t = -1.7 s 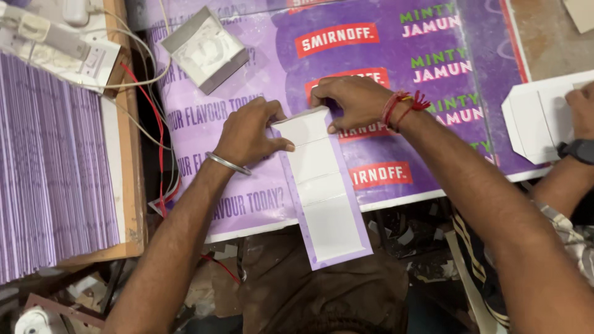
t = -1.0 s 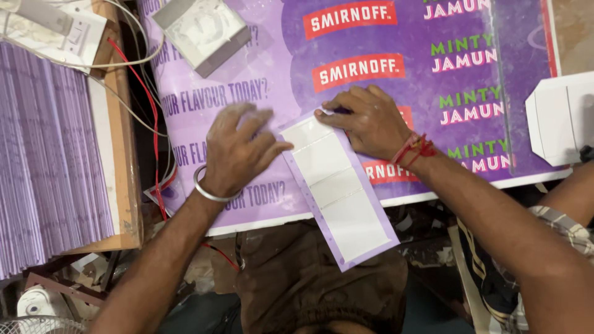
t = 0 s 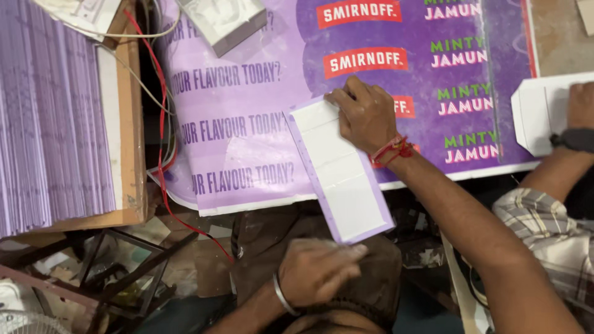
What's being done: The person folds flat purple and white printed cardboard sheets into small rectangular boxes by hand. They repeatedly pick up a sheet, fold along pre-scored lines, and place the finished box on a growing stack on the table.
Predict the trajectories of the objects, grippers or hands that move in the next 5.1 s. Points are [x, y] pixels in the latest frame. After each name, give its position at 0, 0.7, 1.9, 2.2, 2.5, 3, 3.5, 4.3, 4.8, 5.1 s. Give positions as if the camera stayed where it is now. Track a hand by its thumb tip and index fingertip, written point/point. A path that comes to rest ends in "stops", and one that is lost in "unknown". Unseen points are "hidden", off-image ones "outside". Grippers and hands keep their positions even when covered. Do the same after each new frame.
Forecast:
purple-edged white cardboard sheet: [339, 171] [374, 127] outside outside outside outside hidden hidden hidden hidden
purple-edged white cardboard sheet with grey strip: [560, 113] [560, 113] [560, 113] [560, 113] [560, 113] [350, 123] [347, 188] [318, 164] [322, 184] [323, 172]
left hand: [352, 264]/[357, 246] [333, 195]/[322, 165] [316, 131]/[299, 121] [314, 132]/[297, 124] [316, 133]/[298, 125] [284, 112]/[271, 106] [325, 178]/[313, 143] [272, 144]/[274, 123] [288, 155]/[279, 138] [367, 173]/[332, 115]
right hand: [344, 104]/[331, 99] [415, 128]/[390, 113] outside outside outside [318, 164]/[337, 97] [347, 220]/[343, 185] [347, 155]/[352, 126] [347, 153]/[345, 134] [350, 151]/[350, 137]

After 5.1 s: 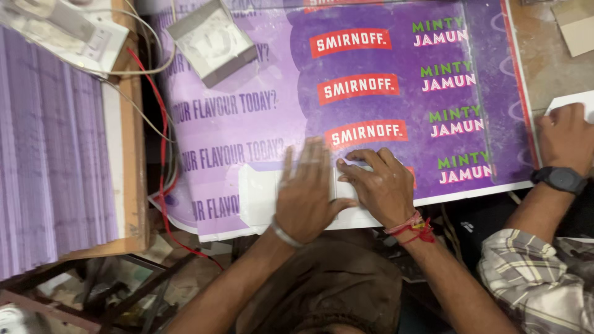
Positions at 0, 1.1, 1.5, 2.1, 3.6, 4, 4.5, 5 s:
purple-edged white cardboard sheet with grey strip: [325, 195] [322, 209] [340, 174] [322, 184] [325, 189] [319, 171] [323, 213] [319, 208]
left hand: [359, 199]/[323, 145] [308, 218]/[271, 175] [307, 220]/[298, 191] [282, 186]/[277, 167] [327, 237]/[302, 192] [345, 253]/[320, 206] [297, 197]/[292, 160] [286, 173]/[267, 114]
right hand: [342, 177]/[340, 165] [327, 208]/[332, 173] [376, 170]/[400, 129] [337, 187]/[330, 153] [337, 186]/[327, 170] [335, 182]/[332, 166] [334, 220]/[340, 213] [322, 152]/[330, 132]

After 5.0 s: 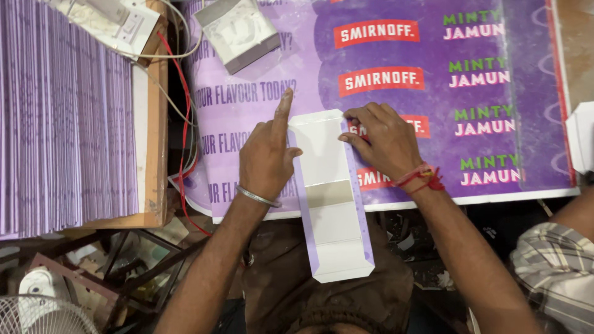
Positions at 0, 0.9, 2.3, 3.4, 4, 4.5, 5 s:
purple-edged white cardboard sheet with grey strip: [330, 196] [333, 195] [324, 202] [352, 159] [325, 109] [335, 177] [332, 176]
left hand: [300, 156]/[287, 92] [298, 148]/[300, 90] [344, 172]/[318, 121] [369, 200]/[372, 144] [318, 172]/[327, 121] [301, 191]/[301, 162] [317, 138]/[324, 69]
right hand: [340, 138]/[350, 117] [341, 137]/[349, 118] [340, 150]/[338, 133] [379, 219]/[392, 208] [367, 183]/[378, 181] [341, 205]/[348, 195] [360, 144]/[378, 120]

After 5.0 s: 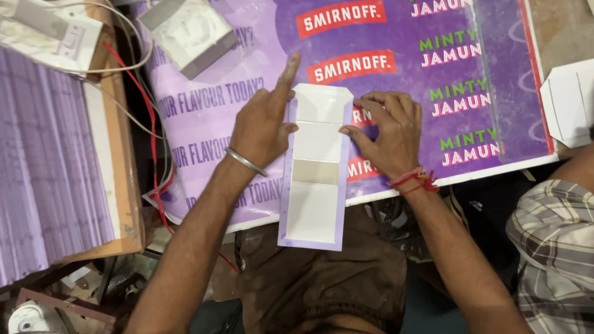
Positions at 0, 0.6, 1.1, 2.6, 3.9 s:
purple-edged white cardboard sheet with grey strip: [316, 168] [315, 168] [321, 170] [315, 179] [344, 214]
left hand: [296, 130]/[293, 57] [291, 123]/[305, 52] [300, 125]/[296, 57] [303, 134]/[280, 68] [305, 193]/[283, 171]
right hand: [341, 132]/[357, 105] [339, 132]/[357, 101] [346, 119]/[359, 100] [337, 132]/[341, 114] [319, 167]/[319, 139]

